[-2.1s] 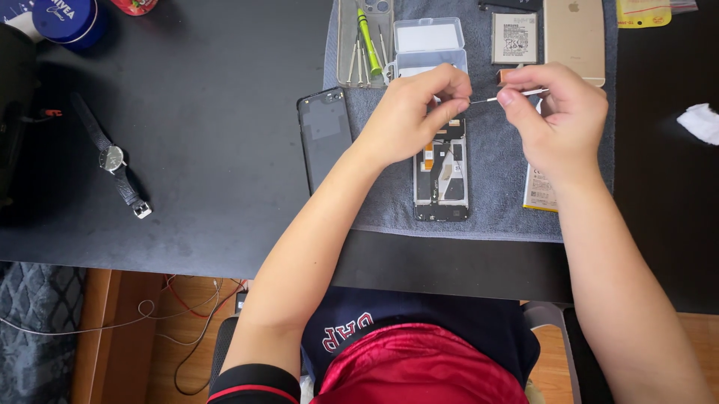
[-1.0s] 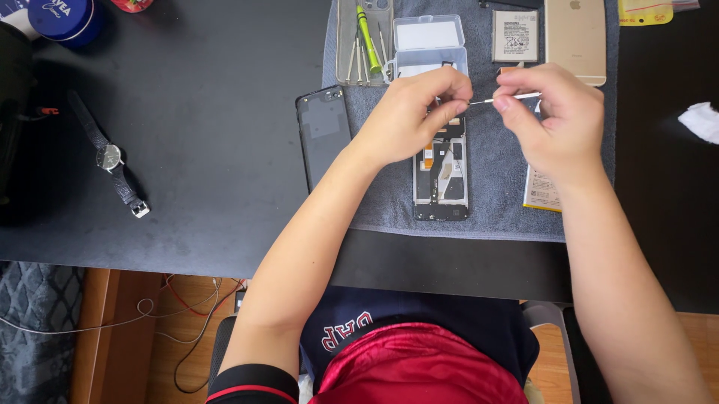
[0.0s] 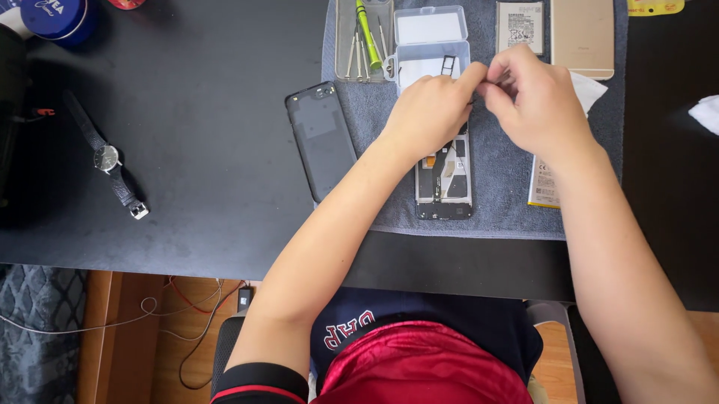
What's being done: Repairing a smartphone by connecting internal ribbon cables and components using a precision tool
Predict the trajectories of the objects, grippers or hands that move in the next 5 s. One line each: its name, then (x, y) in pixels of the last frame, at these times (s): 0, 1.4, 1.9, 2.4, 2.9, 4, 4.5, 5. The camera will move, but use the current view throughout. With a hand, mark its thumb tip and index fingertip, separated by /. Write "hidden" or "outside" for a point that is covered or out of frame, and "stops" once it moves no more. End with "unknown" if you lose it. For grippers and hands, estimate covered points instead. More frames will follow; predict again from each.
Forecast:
thin silver precision screwdriver: (494, 85) (484, 79) (484, 80) (477, 84) stops
left hand: (460, 99)/(467, 86) (445, 108)/(464, 80) (442, 107)/(461, 82) (427, 126)/(411, 116) (431, 139)/(424, 116) (420, 140)/(417, 118) stops
right hand: (486, 89)/(496, 79) (481, 84)/(485, 76) (484, 87)/(481, 79) (470, 87)/(473, 85) (479, 89)/(476, 87) (480, 83)/(473, 83) stops

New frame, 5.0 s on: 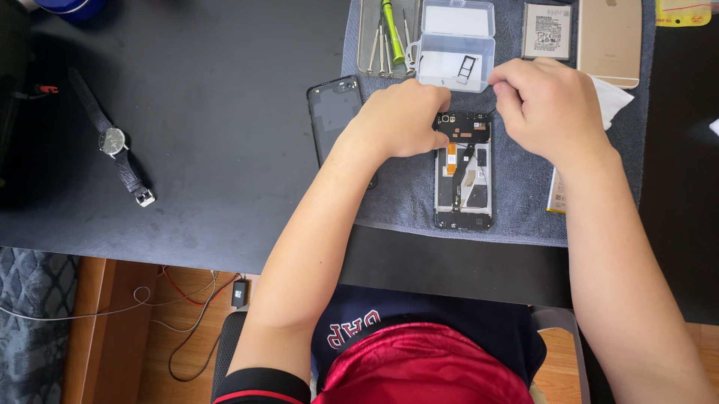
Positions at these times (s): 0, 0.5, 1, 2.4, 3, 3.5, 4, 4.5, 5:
thin silver precision screwdriver: (498, 84) (498, 84) (502, 85) (569, 82) stops
left hand: (439, 139)/(437, 114) (438, 139)/(435, 117) (435, 126)/(427, 117) (425, 46)/(433, 52) (422, 48)/(429, 57) (423, 70)/(429, 57) (425, 70)/(432, 54) (429, 63)/(435, 55) (427, 39)/(434, 44)
right hand: (508, 86)/(498, 87) (506, 82)/(495, 79) (510, 84)/(501, 85) (575, 76)/(564, 73) stops

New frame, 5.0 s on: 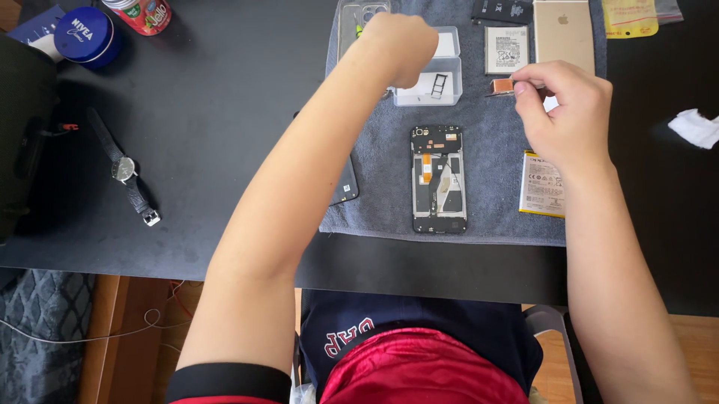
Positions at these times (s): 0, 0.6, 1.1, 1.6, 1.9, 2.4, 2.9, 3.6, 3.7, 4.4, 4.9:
thin silver precision screwdriver: (521, 90) (521, 90) (522, 91) (522, 90) (523, 89) (510, 95) (489, 106) (473, 112) (472, 113) stops
left hand: (397, 61)/(404, 65) (397, 65)/(405, 70) (395, 61)/(404, 67) (406, 71)/(412, 68) (403, 75)/(409, 75) (397, 113)/(394, 110) (385, 132)/(387, 128) (409, 126)/(420, 124) (409, 123)/(419, 121) (421, 122)/(426, 118) (426, 130)/(425, 122)
right hand: (525, 83)/(514, 82) (526, 83)/(515, 82) (525, 83)/(516, 84) (526, 84)/(516, 82) (527, 83)/(516, 82) (508, 86)/(500, 88) (489, 100)/(482, 100) (471, 103)/(465, 107) (471, 104)/(465, 107) (470, 102)/(465, 102) (467, 104)/(463, 101)

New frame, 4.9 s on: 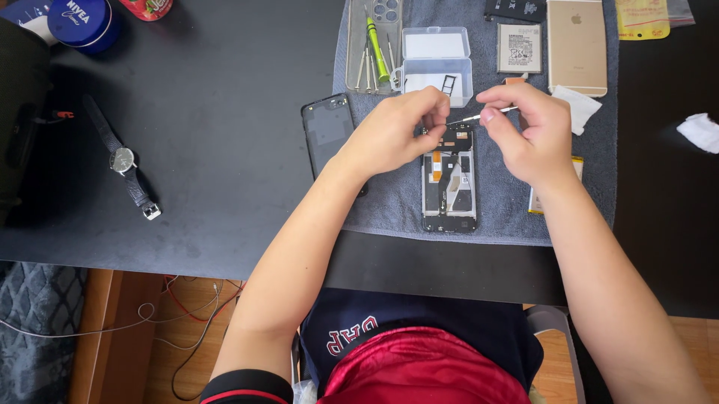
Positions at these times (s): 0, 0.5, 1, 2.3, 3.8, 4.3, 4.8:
thin silver precision screwdriver: (484, 114) (489, 115) (490, 116) (472, 109) (452, 101) stops
left hand: (442, 129)/(443, 121) (447, 125)/(446, 120) (450, 124)/(448, 125) (435, 122)/(446, 113) (427, 122)/(441, 105) (425, 122)/(441, 104) (416, 122)/(414, 124)
right hand: (485, 104)/(481, 101) (490, 105)/(486, 99) (492, 107)/(487, 100) (470, 110)/(471, 107) (462, 100)/(461, 102) stops

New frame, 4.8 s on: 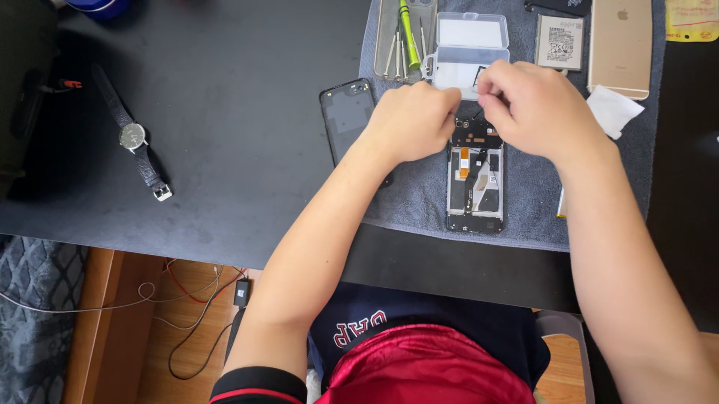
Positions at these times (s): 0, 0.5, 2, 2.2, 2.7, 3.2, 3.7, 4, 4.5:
thin silver precision screwdriver: (485, 97) (482, 93) (480, 92) (480, 91) (479, 93) (478, 91) (485, 86) (570, 55) (590, 84)
left hand: (443, 116)/(440, 117) (435, 122)/(438, 123) (434, 122)/(437, 122) (434, 121)/(437, 122) (434, 121)/(436, 122) (435, 122)/(436, 122) (434, 121)/(437, 122) (435, 121)/(438, 122) (453, 86)/(453, 79)
right hand: (493, 100)/(490, 99) (493, 93)/(485, 90) (491, 92)/(480, 93) (489, 90)/(482, 91) (493, 92)/(479, 93) (489, 90)/(477, 90) (489, 86)/(480, 81) (554, 49)/(582, 35) (585, 84)/(605, 62)

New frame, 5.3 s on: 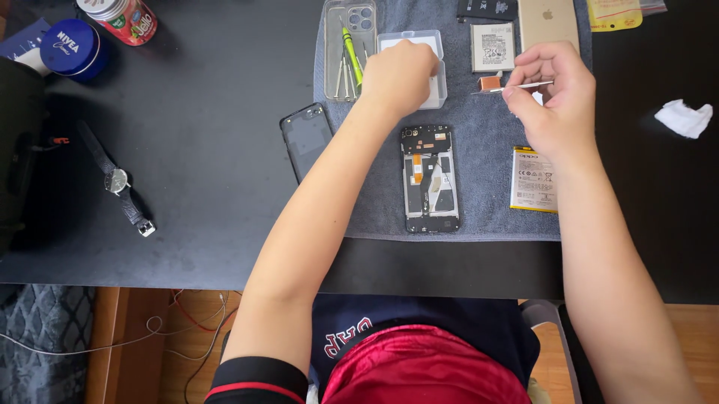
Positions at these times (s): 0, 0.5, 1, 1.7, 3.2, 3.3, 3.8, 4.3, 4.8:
thin silver precision screwdriver: (515, 88) (525, 82) (535, 76) (536, 76) (537, 75) (539, 74) (530, 77) (476, 105) (464, 109)
left hand: (406, 80)/(429, 80) (411, 73)/(425, 69) (413, 67)/(429, 69) (411, 75)/(420, 78) (421, 77)/(425, 81) (420, 75)/(423, 78) (403, 67)/(405, 66) (384, 128)/(387, 122) (401, 121)/(407, 118)
right hand: (509, 90)/(519, 67) (515, 85)/(528, 61) (527, 79)/(542, 52) (529, 78)/(545, 51) (529, 77)/(548, 51) (530, 76)/(547, 51) (522, 80)/(538, 53) (476, 108)/(476, 85) (463, 106)/(465, 101)

